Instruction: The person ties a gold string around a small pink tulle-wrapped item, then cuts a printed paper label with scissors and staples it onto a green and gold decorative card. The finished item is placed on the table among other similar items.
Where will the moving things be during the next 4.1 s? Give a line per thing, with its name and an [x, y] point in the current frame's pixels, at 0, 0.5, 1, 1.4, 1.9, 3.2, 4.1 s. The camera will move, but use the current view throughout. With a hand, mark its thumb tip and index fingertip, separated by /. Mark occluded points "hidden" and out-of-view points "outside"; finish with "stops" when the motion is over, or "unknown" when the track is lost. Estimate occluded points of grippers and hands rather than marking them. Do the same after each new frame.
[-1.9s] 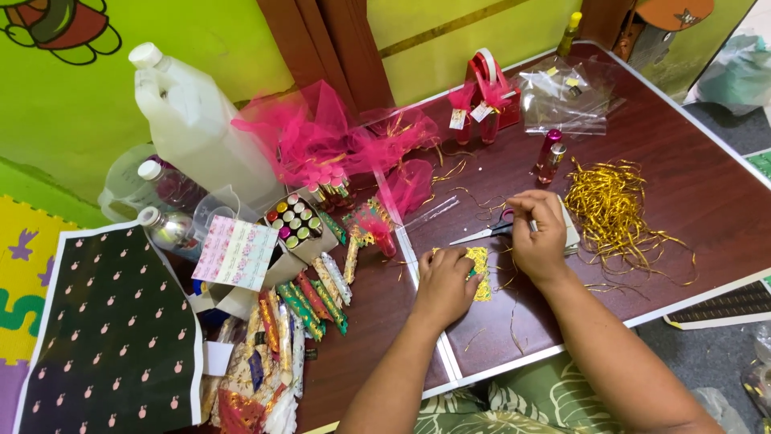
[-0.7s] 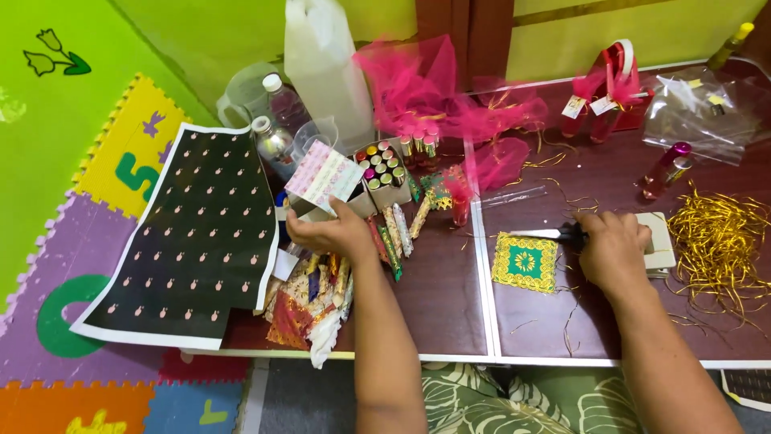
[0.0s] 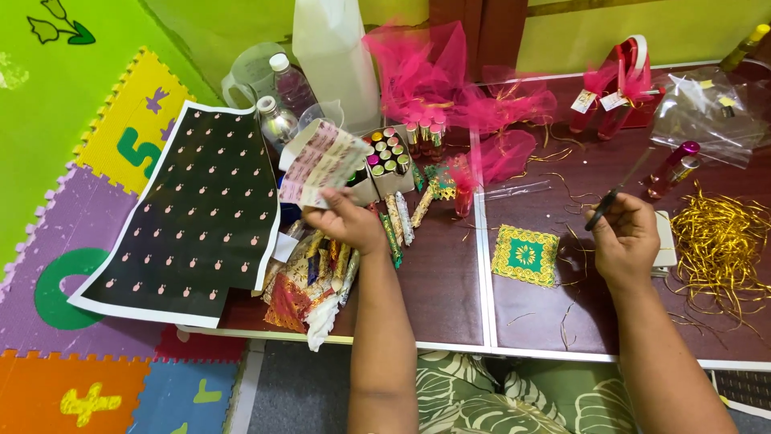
black-handled scissors: [612, 197] [634, 194] [660, 200] [649, 208] [608, 219] [554, 280] [555, 277]
pastel printed label sheet: [323, 164] [549, 202] [540, 200] [538, 207] [524, 212] [514, 219] [523, 224]
left hand: [325, 193]/[314, 192] [528, 220]/[522, 211] [523, 219]/[514, 216] [542, 235]/[530, 214] [546, 244]/[533, 222] [540, 243]/[528, 225] [541, 250]/[533, 241]
right hand: [592, 215]/[613, 200] [602, 212]/[614, 196] [603, 214]/[629, 192] [586, 215]/[616, 195] [567, 225]/[594, 205] [543, 315]/[546, 284] [551, 314]/[548, 285]

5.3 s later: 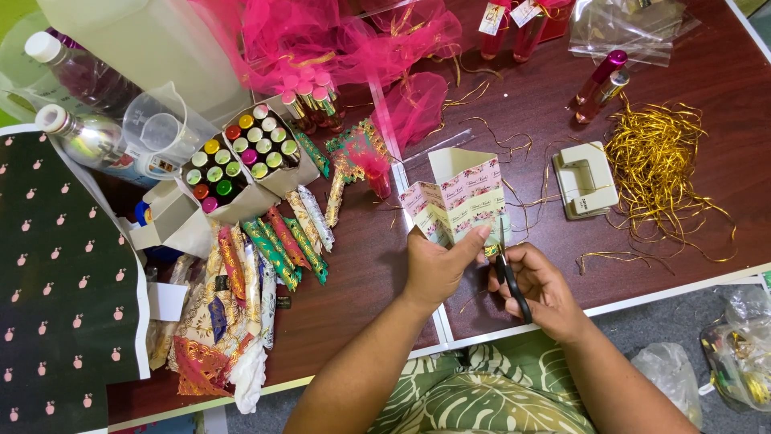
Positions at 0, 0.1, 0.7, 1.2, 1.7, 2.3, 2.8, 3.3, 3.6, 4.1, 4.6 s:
black-handled scissors: [505, 266] [505, 267] [505, 266] [505, 266] [503, 265] [501, 264] [501, 263] [502, 264] [501, 263] [506, 267] [581, 225]
pastel printed label sheet: [458, 199] [458, 199] [458, 199] [456, 199] [454, 198] [453, 198] [453, 197] [452, 198] [452, 198] [430, 187] [449, 173]
left hand: [484, 233]/[472, 222] [483, 232]/[473, 221] [484, 233]/[475, 224] [482, 233]/[472, 223] [483, 230]/[475, 223] [480, 229]/[472, 220] [480, 230]/[470, 218] [481, 229]/[472, 222] [483, 232]/[472, 223] [466, 218]/[454, 196] [475, 209]/[458, 185]
right hand: [508, 306]/[498, 265] [507, 303]/[496, 262] [506, 303]/[497, 262] [503, 301]/[497, 262] [501, 301]/[496, 263] [499, 297]/[495, 264] [497, 296]/[495, 263] [498, 295]/[497, 263] [496, 294]/[497, 263] [503, 303]/[498, 263] [565, 263]/[553, 212]

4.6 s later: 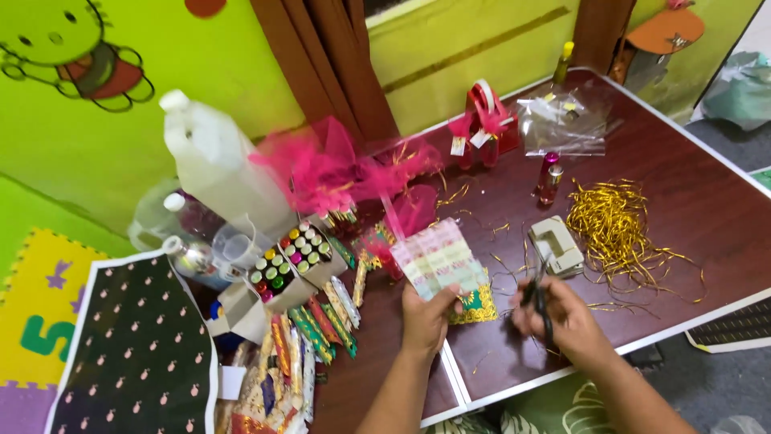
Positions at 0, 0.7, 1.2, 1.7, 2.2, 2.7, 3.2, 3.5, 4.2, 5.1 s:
black-handled scissors: [538, 292] [493, 235] [500, 242] [491, 264] [493, 293] [504, 300] [506, 303] [500, 304] [490, 306] [483, 304]
pastel printed label sheet: [438, 260] [465, 269] [454, 257] [437, 252] [434, 254] [431, 251] [439, 251] [433, 252] [451, 250] [452, 257]
left hand: [459, 284]/[447, 269] [468, 305]/[463, 276] [457, 285]/[453, 270] [438, 276]/[433, 268] [448, 283]/[433, 270] [443, 283]/[426, 270] [449, 286]/[434, 274] [448, 287]/[431, 275] [458, 290]/[437, 273] [466, 293]/[446, 278]
right hand: [529, 320]/[521, 286] [479, 256]/[489, 229] [478, 262]/[494, 234] [497, 290]/[484, 266] [510, 318]/[496, 304] [519, 322]/[505, 309] [524, 324]/[508, 313] [517, 328]/[501, 314] [506, 333]/[484, 320] [497, 330]/[476, 319]

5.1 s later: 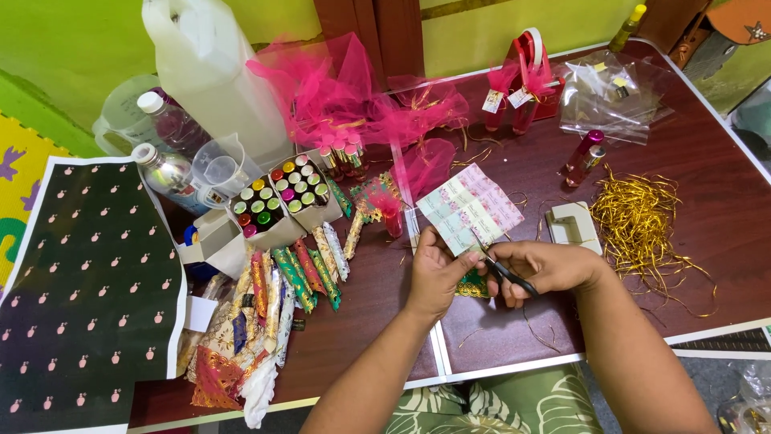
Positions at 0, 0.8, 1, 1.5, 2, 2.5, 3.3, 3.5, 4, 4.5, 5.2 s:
black-handled scissors: [496, 266] [497, 263] [507, 271] [559, 241] [526, 205] [505, 220] [509, 211] [550, 209] [499, 304] [499, 296] [503, 288]
pastel printed label sheet: [469, 210] [474, 203] [476, 218] [474, 215] [469, 207] [469, 220] [470, 217] [469, 215] [470, 217] [475, 220] [492, 223]
left hand: [478, 252]/[458, 233] [472, 250]/[451, 225] [469, 248]/[451, 224] [458, 244]/[443, 222] [474, 245]/[457, 228] [476, 249]/[467, 242] [467, 242]/[463, 237] [460, 239]/[457, 235] [461, 241]/[456, 234] [469, 245]/[464, 236] [489, 258]/[482, 248]
right hand: [510, 297]/[483, 280] [511, 295]/[490, 279] [516, 299]/[498, 280] [584, 274]/[535, 246] [499, 233]/[509, 197] [491, 238]/[495, 207] [503, 235]/[508, 195] [524, 234]/[543, 190] [488, 327]/[491, 323] [490, 315]/[490, 313] [498, 312]/[498, 300]

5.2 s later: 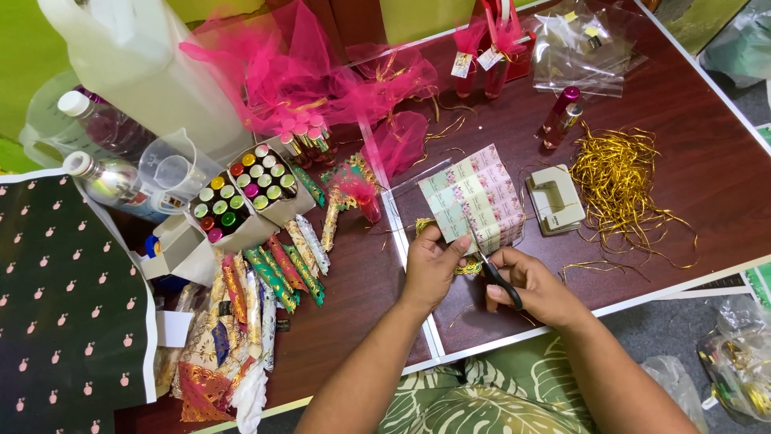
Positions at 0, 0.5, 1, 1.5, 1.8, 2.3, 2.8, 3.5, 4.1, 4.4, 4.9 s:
black-handled scissors: [488, 266] [490, 267] [495, 268] [495, 268] [494, 267] [492, 266] [491, 266] [491, 265] [490, 257] [506, 253] [541, 282]
pastel printed label sheet: [471, 200] [481, 197] [482, 197] [477, 193] [478, 191] [474, 188] [472, 187] [474, 184] [474, 188] [469, 197] [476, 205]
left hand: [471, 237]/[463, 227] [474, 240]/[468, 228] [477, 246]/[470, 231] [474, 246]/[467, 231] [475, 243]/[466, 225] [473, 243]/[463, 219] [473, 240]/[462, 218] [473, 241]/[459, 220] [461, 239]/[449, 214] [457, 244]/[447, 229] [448, 243]/[450, 237]
right hand: [485, 292]/[483, 278] [487, 297]/[486, 278] [492, 298]/[491, 277] [492, 301]/[491, 277] [490, 301]/[491, 278] [491, 299]/[491, 278] [490, 300]/[490, 277] [489, 301]/[489, 277] [481, 285]/[488, 264] [509, 285]/[520, 257] [550, 311]/[567, 287]

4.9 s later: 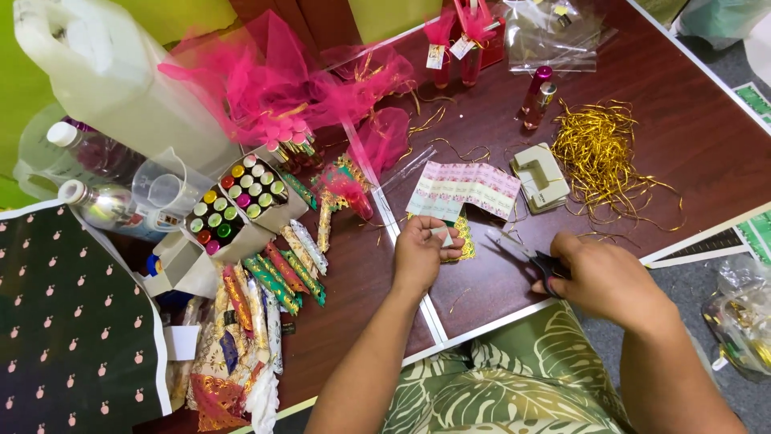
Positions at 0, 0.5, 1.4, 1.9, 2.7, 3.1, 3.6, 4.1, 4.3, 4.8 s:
black-handled scissors: [532, 259] [519, 241] [516, 230] stops
small pale green label: [441, 236] [444, 235] [457, 239] [466, 236] [470, 236] [446, 254] [449, 256] [448, 256] [450, 259] [449, 262]
left hand: [441, 233]/[442, 227] [446, 235]/[446, 224] [465, 233]/[460, 227] [459, 230]/[461, 221] [359, 218]/[363, 218] [384, 228]/[385, 223] [386, 234]/[393, 219] [445, 265]/[439, 252] [445, 259]/[442, 259] [446, 264]/[446, 263]
right hand: [546, 287]/[561, 262] [533, 272]/[548, 256] [460, 249]/[460, 237] [475, 241]/[473, 228] [477, 242]/[479, 221] [454, 259]/[450, 246] [457, 259]/[453, 247] [462, 256]/[458, 246] [462, 260]/[457, 249] [457, 261]/[451, 253]

